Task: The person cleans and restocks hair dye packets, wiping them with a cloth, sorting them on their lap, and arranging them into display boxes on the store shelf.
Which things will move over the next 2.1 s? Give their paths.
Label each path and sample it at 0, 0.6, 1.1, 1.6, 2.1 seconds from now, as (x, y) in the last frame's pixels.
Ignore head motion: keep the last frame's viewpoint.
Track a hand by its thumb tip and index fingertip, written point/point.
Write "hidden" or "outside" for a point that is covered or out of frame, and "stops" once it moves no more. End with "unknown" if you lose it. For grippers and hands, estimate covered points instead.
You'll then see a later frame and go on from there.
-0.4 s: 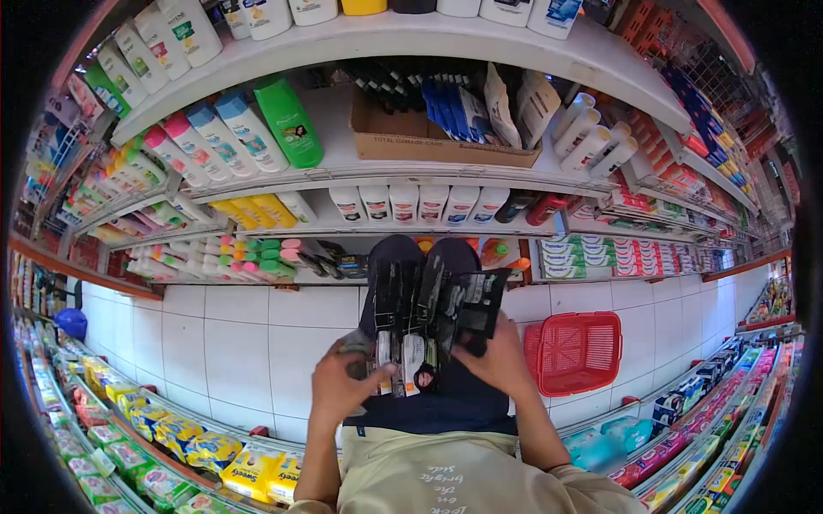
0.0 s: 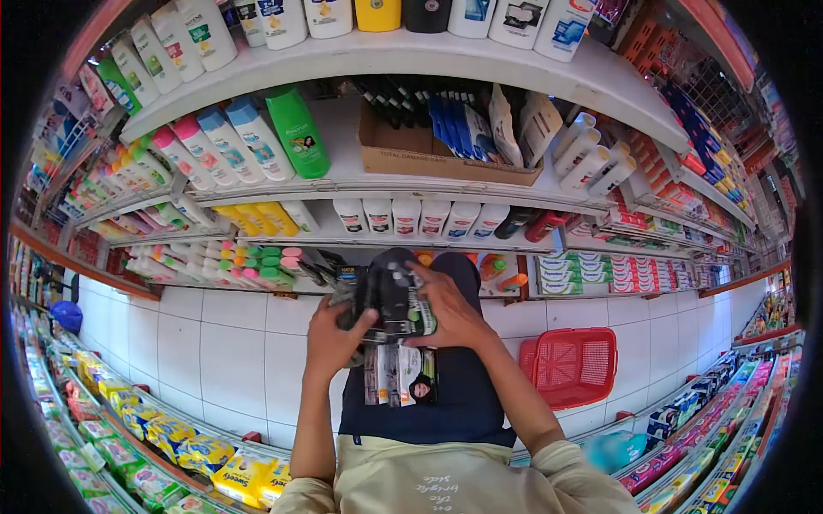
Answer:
black hair dye packets: (392, 302) (387, 297) (401, 301) (394, 304) (409, 303)
grey cleaning cloth: (343, 315) (339, 299) (343, 305) (345, 314) (324, 318)
left hand: (371, 312)/(350, 306) (347, 297)/(350, 305) (343, 298)/(349, 311) (338, 300)/(348, 311) (311, 298)/(325, 308)
right hand: (410, 342)/(416, 287) (409, 326)/(411, 279) (426, 334)/(439, 273) (417, 342)/(430, 273) (458, 320)/(478, 264)

